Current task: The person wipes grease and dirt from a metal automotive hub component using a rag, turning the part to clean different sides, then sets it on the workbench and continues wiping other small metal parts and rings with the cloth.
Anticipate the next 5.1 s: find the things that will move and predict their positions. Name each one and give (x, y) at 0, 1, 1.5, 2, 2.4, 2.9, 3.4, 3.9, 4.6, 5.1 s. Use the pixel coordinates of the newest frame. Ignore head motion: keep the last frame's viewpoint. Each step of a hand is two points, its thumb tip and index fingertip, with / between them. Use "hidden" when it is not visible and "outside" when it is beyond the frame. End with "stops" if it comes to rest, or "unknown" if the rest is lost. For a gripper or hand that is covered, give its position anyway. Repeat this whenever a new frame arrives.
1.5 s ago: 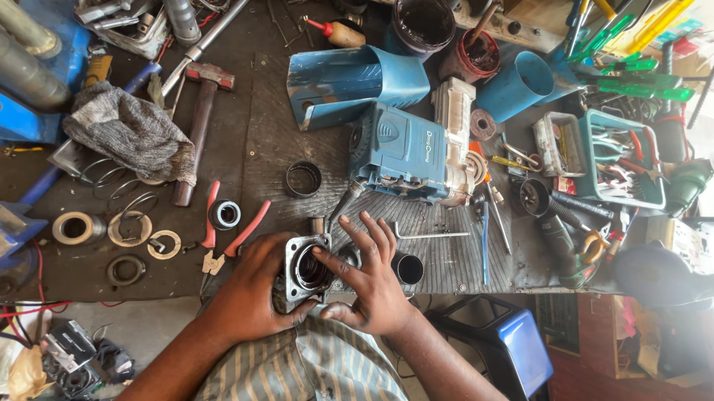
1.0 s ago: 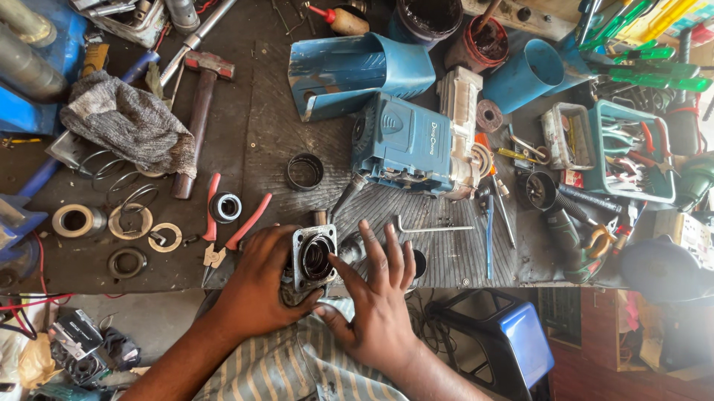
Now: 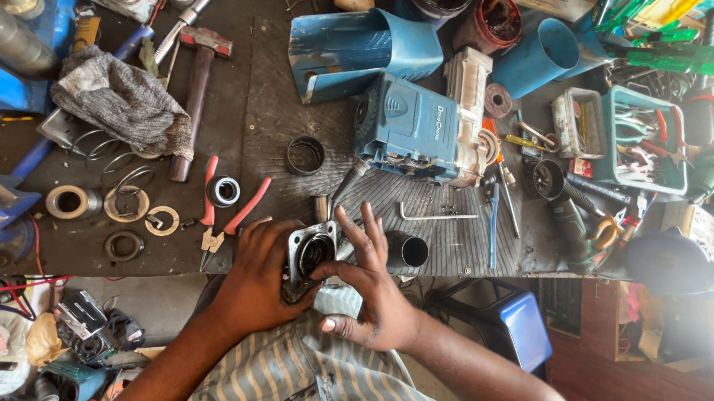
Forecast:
metal hub housing with square flange and side handle: (312, 254) (309, 242) (311, 239) (305, 244) (301, 241) (292, 235) (298, 242) (307, 243) (287, 226) (227, 202)
left hand: (316, 289)/(298, 226) (313, 278)/(294, 212) (309, 278)/(294, 214) (298, 299)/(290, 211) (205, 218)/(199, 174) (218, 257)/(233, 211) (252, 287)/(274, 205) (288, 279)/(288, 208) (300, 265)/(284, 207) (272, 249)/(219, 201)
right hand: (321, 327)/(318, 278) (364, 250)/(367, 238) (317, 268)/(347, 210) (284, 281)/(311, 202) (300, 276)/(305, 202) (279, 272)/(305, 188) (269, 281)/(314, 202) (287, 282)/(323, 210) (405, 279)/(448, 225) (400, 273)/(420, 222)

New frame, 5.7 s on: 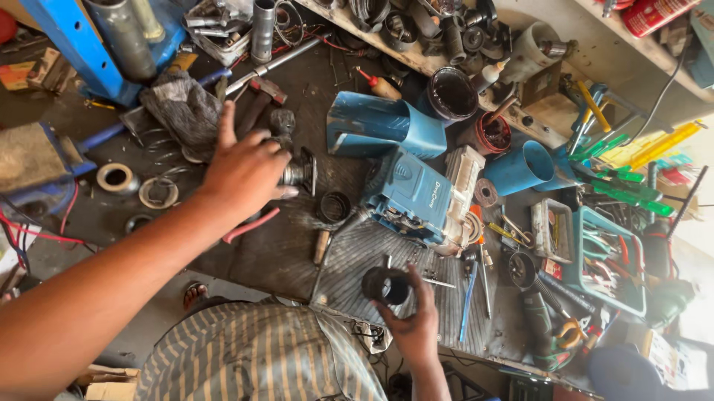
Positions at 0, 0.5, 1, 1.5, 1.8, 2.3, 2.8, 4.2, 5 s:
metal hub housing with square flange and side handle: (292, 170) (274, 172) stops
black metal cylinder sleeve: (387, 286) (331, 230) (321, 82) (319, 93) stops
grey knitted rag: (184, 114) (184, 114) (184, 114) (206, 119) (213, 81) (314, 266) (329, 302) (395, 302) (372, 356)
dark olive cloth: hidden hidden hidden hidden hidden hidden hidden (473, 301) (491, 373)
left hand: (286, 183)/(282, 155) (142, 204)/(139, 177) (126, 207)/(130, 179) (171, 93)/(189, 78) (181, 52)/(167, 61) (323, 265)/(304, 245) (332, 353)/(306, 309) (405, 333)/(432, 294) (416, 373)/(427, 323)
right hand: (374, 302)/(412, 263) (301, 240)/(344, 199) (284, 76)/(310, 21) (277, 73)/(306, 17) (273, 184)/(319, 143) (322, 228)/(367, 195) (333, 295)/(367, 210) (527, 327)/(499, 298) outside

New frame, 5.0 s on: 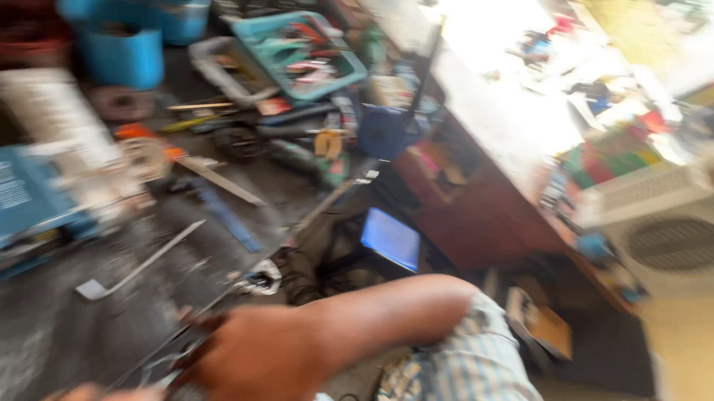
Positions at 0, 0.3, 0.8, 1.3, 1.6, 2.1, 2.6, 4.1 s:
grey knitted rag: (184, 373) outside outside outside outside outside outside outside
dark olive cloth: (239, 305) (263, 339) (169, 285) (259, 168) (264, 168) stops
left hand: (183, 377)/(165, 312) outside/(106, 356) outside outside outside outside outside outside
right hand: outside/(241, 388) outside/(149, 373) (129, 330)/(122, 297) (216, 225)/(199, 203) (97, 330)/(77, 325) outside/(17, 350) outside outside

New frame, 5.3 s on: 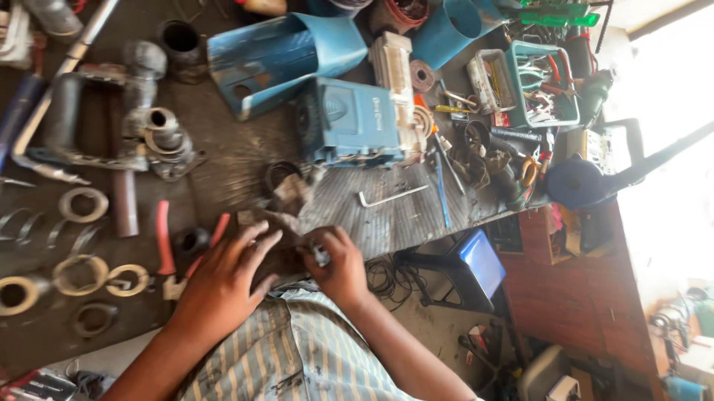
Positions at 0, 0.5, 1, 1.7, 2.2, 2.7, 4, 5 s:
grey knitted rag: (279, 223) (238, 182) (201, 183) stops
blue and silver power hammer body: (363, 117) (363, 117) (346, 119) (394, 161) (400, 180) (448, 196) (434, 200) (436, 209)
greasy dark splined sleeve: hidden hidden hidden (481, 102) (483, 157) (540, 184) (556, 177) (575, 188)
left hand: (271, 277)/(273, 239) (274, 213)/(276, 179) (264, 206)/(252, 202) (279, 229)/(265, 216) (397, 222)/(397, 193) (522, 196)/(551, 168) (548, 195)/(565, 157) (567, 216)/(575, 175)
right hand: (301, 252)/(307, 237) (429, 120)/(440, 102) (373, 70)/(410, 58) (431, 140)/(495, 126) (442, 185)/(454, 161) (440, 202)/(472, 159) (450, 206)/(483, 148) (439, 216)/(469, 165)

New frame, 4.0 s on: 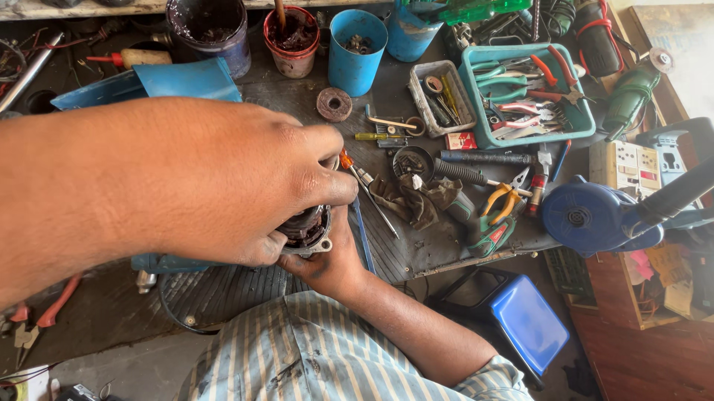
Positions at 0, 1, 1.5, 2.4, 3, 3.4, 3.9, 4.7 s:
blue and silver power hammer body: (290, 247) (312, 257) (306, 258) (307, 246) (306, 252) (313, 246) (295, 232) (248, 241)
greasy dark splined sleeve: (301, 221) (319, 236) (324, 216) (316, 227) (316, 233) (313, 228) (266, 185) (131, 267)
left hand: (267, 249)/(337, 190) (291, 281)/(314, 218) (258, 263)/(307, 239) (307, 262)/(303, 192) (304, 269)/(325, 198) (304, 275)/(319, 193) (276, 217)/(278, 142) (146, 288)/(127, 230)
right hand: (271, 256)/(317, 181) (278, 269)/(307, 204) (278, 273)/(308, 197) (281, 259)/(311, 192) (282, 263)/(311, 198) (291, 279)/(329, 197) (297, 265)/(310, 213) (303, 280)/(301, 252)

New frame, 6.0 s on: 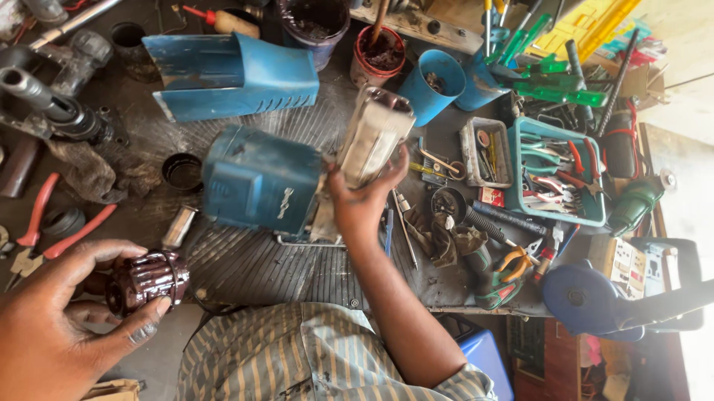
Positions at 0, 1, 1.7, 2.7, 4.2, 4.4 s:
grey knitted rag: (89, 170) (89, 170) (94, 174) (195, 207) outside outside
blue and silver power hammer body: (299, 178) (306, 149) stops
greasy dark splined sleeve: (147, 281) (78, 282) (97, 249) (97, 249) (85, 247) (87, 248)
left hand: (160, 303)/(145, 250) (88, 303)/(76, 249) (43, 189)/(60, 155) (124, 280)/(139, 216) outside outside
right hand: (334, 170)/(402, 149) (213, 210)/(244, 186) (169, 304)/(190, 277) (205, 180)/(181, 183) (96, 251)/(107, 238) (97, 254)/(108, 242)

